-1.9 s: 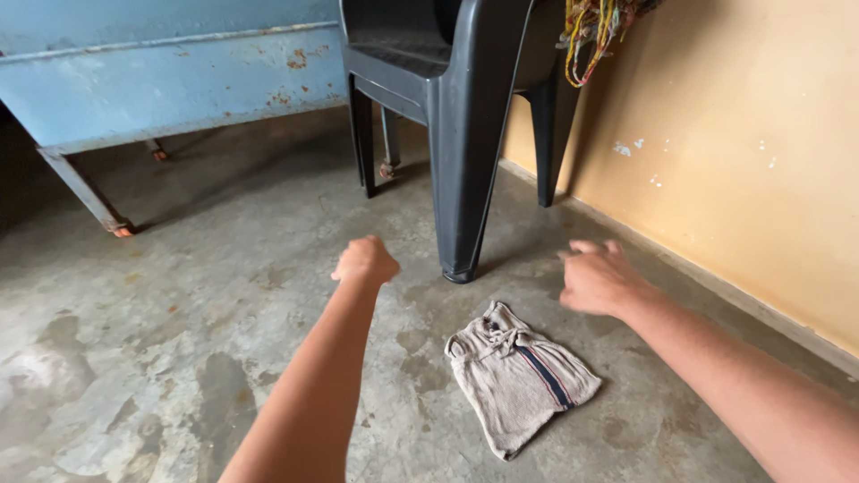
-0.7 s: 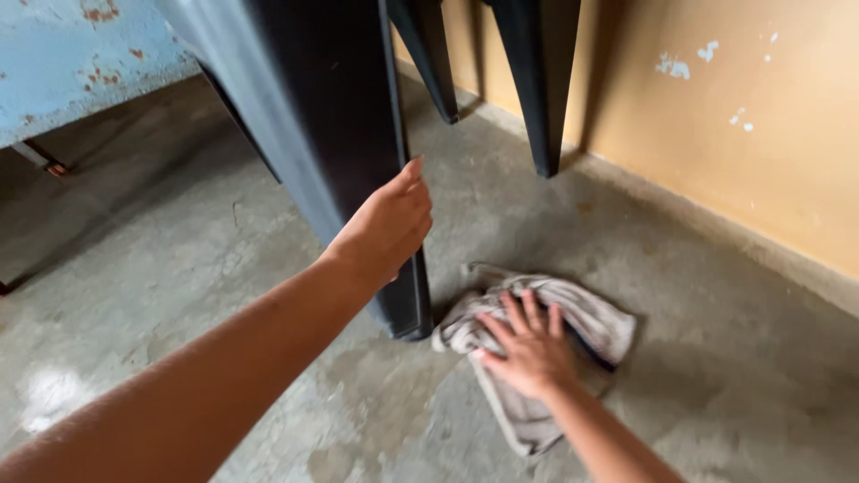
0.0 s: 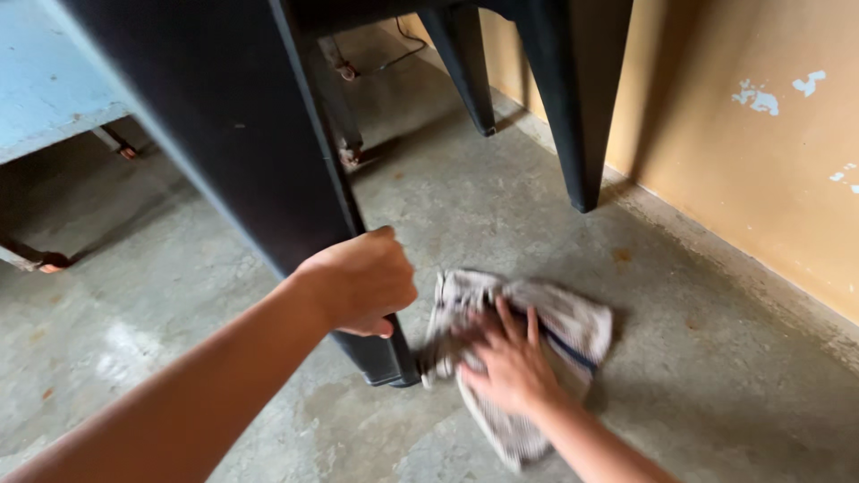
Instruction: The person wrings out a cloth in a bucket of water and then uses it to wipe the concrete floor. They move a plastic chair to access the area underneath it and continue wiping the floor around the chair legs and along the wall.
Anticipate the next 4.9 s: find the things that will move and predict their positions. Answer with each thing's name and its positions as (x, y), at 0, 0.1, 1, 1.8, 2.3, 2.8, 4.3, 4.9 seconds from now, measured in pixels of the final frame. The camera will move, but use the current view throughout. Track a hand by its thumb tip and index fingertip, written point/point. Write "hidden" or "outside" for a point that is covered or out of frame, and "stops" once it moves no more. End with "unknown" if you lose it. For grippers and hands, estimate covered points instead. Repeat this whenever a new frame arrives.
beige cloth with navy stripe: (518, 356) (532, 316) (752, 335) (527, 289) (490, 334) outside (727, 298) (746, 317)
left hand: (378, 338)/(353, 299) (379, 339)/(357, 300) (393, 316)/(372, 286) (379, 336)/(357, 310) (372, 348)/(355, 318) (358, 300)/(354, 291) (636, 352)/(590, 319) (622, 361)/(569, 283)
right hand: (462, 372)/(460, 330) (490, 327)/(492, 288) (678, 324)/(682, 292) (461, 303)/(469, 275) (445, 368)/(435, 331) outside (652, 257)/(667, 218) (678, 287)/(695, 247)

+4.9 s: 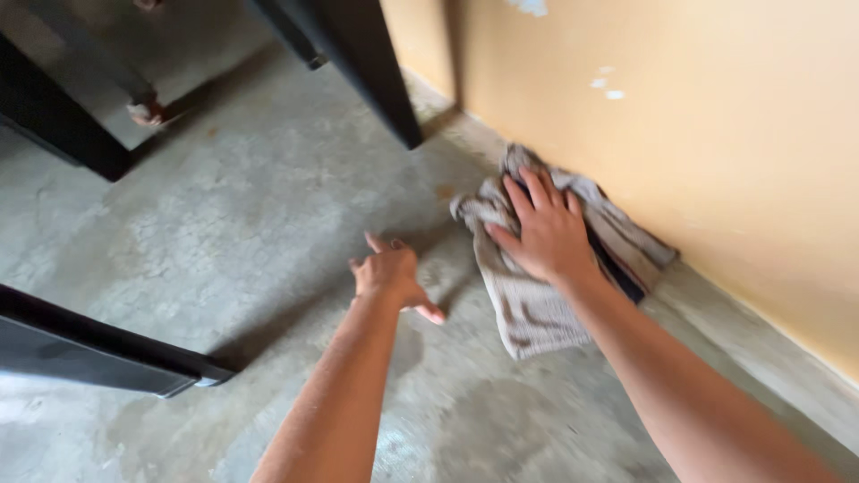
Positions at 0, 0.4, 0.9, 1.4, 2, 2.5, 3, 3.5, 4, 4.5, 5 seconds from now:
beige cloth with navy stripe: (564, 255) outside outside (535, 297) outside outside outside outside outside outside outside
left hand: (438, 324)/(391, 240) (432, 454)/(379, 389) outside/(325, 418) outside/(331, 439) outside outside outside outside outside outside outside
right hand: (494, 233)/(513, 183) outside/(820, 446) outside (439, 292)/(455, 237) outside outside outside outside outside outside outside

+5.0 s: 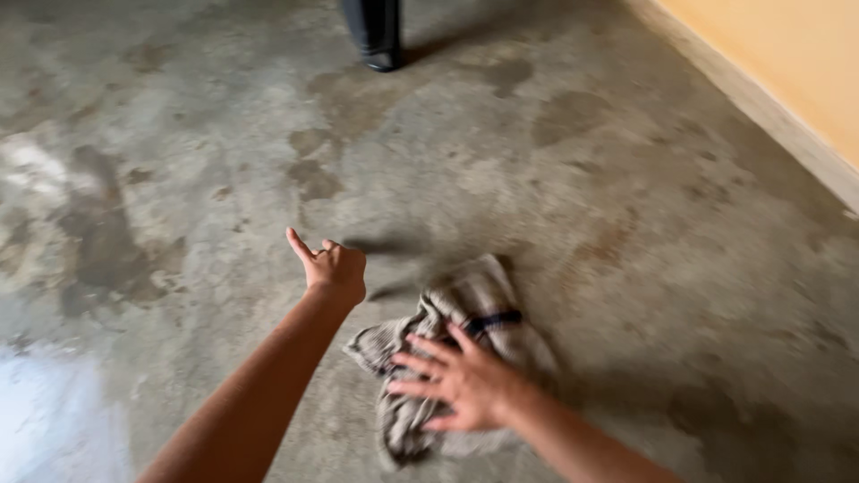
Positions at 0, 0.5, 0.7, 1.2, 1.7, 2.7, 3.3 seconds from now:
beige cloth with navy stripe: (454, 362) outside (824, 365) (405, 446) outside outside (311, 65)
left hand: (352, 288)/(343, 274) (460, 317)/(449, 266) (464, 322)/(444, 278) (351, 321)/(327, 296) (73, 335)/(82, 240) outside (62, 69)/(38, 53)
right hand: (423, 428)/(389, 376) (829, 278)/outside (747, 329)/(798, 295) outside/(317, 423) outside outside (360, 54)/(342, 49)

